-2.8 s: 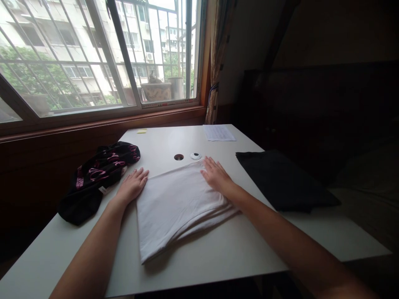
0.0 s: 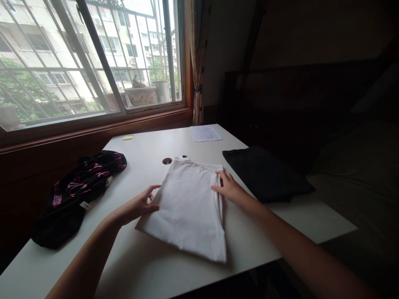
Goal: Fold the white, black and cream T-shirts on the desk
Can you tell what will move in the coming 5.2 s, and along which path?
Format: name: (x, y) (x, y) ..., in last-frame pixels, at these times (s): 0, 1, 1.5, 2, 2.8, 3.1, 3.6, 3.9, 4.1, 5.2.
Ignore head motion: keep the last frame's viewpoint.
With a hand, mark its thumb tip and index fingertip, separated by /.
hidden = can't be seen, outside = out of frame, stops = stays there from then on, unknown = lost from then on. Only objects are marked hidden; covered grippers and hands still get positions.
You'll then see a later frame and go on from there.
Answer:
white T-shirt: (187, 208) (187, 205) (190, 213) (190, 206) (242, 176) (266, 160) (264, 167) (269, 173) stops
left hand: (161, 206)/(162, 188) (160, 193)/(156, 180) (160, 190)/(158, 182) (165, 188)/(158, 174) (206, 171)/(201, 150) (230, 154)/(219, 137) (246, 182)/(235, 165) (262, 188)/(263, 184) (262, 192)/(265, 189) (241, 165)/(235, 152)
right hand: (214, 186)/(216, 174) (200, 173)/(205, 159) (202, 181)/(204, 159) (208, 189)/(204, 167) (252, 156)/(252, 135) (277, 140)/(284, 122) unknown

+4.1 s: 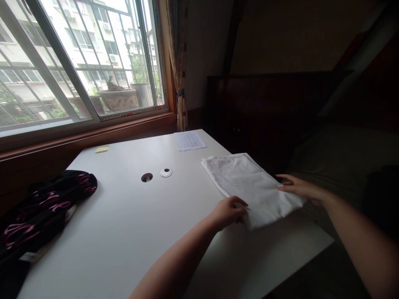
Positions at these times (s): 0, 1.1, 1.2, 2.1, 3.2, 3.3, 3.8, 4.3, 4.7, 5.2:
left hand: (246, 213)/(249, 208) (225, 179)/(218, 163) (224, 180)/(217, 166) (243, 208)/(244, 203) (247, 217)/(248, 216) (245, 218)/(248, 217) (197, 221)/(202, 216) (64, 209)/(53, 197) (53, 221)/(42, 211) (47, 222)/(50, 212)
right hand: (279, 184)/(277, 176) (261, 164)/(259, 156) (261, 165)/(258, 156) (267, 176)/(271, 167) (233, 169)/(232, 162) (232, 170)/(231, 163) (217, 183)/(214, 171) (220, 181)/(215, 173) (223, 177)/(220, 169) (224, 178)/(222, 170)

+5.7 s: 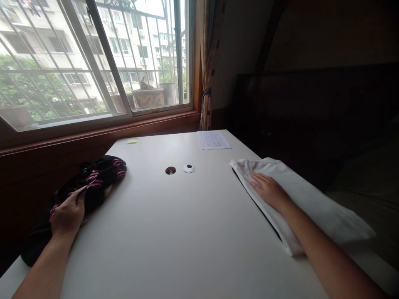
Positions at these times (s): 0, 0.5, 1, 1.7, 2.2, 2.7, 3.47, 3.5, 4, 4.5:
black T-shirt with pink lettering: (77, 198) (67, 201) (85, 204) (59, 206) (107, 205) (161, 205) (174, 212) (175, 211) (171, 178) (175, 200)
left hand: (85, 194)/(84, 188) (103, 193)/(105, 183) (142, 203)/(149, 189) (80, 184)/(82, 183) unknown
right hand: (252, 183)/(249, 176) (252, 183)/(249, 176) (252, 183)/(248, 176) (252, 183)/(248, 176) (252, 183)/(248, 176) (253, 183)/(248, 176) (224, 219)/(212, 195) (220, 226)/(207, 196) (246, 148)/(244, 145) (224, 169)/(224, 160)

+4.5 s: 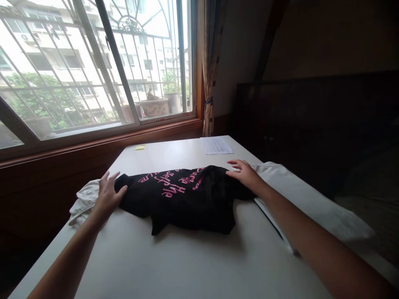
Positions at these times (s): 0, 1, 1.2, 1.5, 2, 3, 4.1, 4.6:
black T-shirt with pink lettering: (184, 196) (186, 208) (194, 212) (194, 214) (205, 226) (195, 219) (202, 220) (204, 220)
left hand: (126, 183)/(122, 172) (191, 246)/(196, 251) (176, 213)/(182, 211) (156, 212)/(159, 199) (162, 252)/(161, 255) (163, 190)/(167, 189) (172, 185)/(170, 187) (167, 189)/(174, 181)
right hand: (227, 172)/(226, 164) (250, 213)/(251, 211) (271, 199)/(273, 199) (270, 195)/(270, 197) (242, 207)/(240, 195) (190, 185)/(184, 171) (230, 185)/(228, 186) (227, 190)/(227, 193)

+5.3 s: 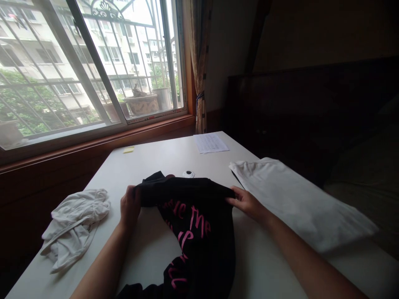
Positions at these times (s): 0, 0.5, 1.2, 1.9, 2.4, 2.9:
black T-shirt with pink lettering: (196, 228) (189, 226) (201, 228) (195, 223) (196, 201) (192, 201)
left hand: (138, 189)/(138, 192) (122, 179)/(120, 182) (125, 206)/(131, 195) (91, 197)/(97, 191) (89, 180)/(93, 174) (164, 225)/(166, 221)
right hand: (227, 199)/(227, 199) (228, 201)/(225, 197) (248, 177)/(248, 174) (248, 177)/(245, 169) (226, 135)/(228, 125) (204, 233)/(205, 228)

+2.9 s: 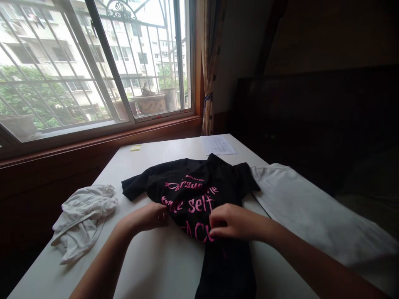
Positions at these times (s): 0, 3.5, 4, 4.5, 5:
black T-shirt with pink lettering: (199, 203) (192, 241) (192, 254) (198, 268) (194, 244)
left hand: (171, 226)/(173, 222) outside/(132, 298) outside unknown

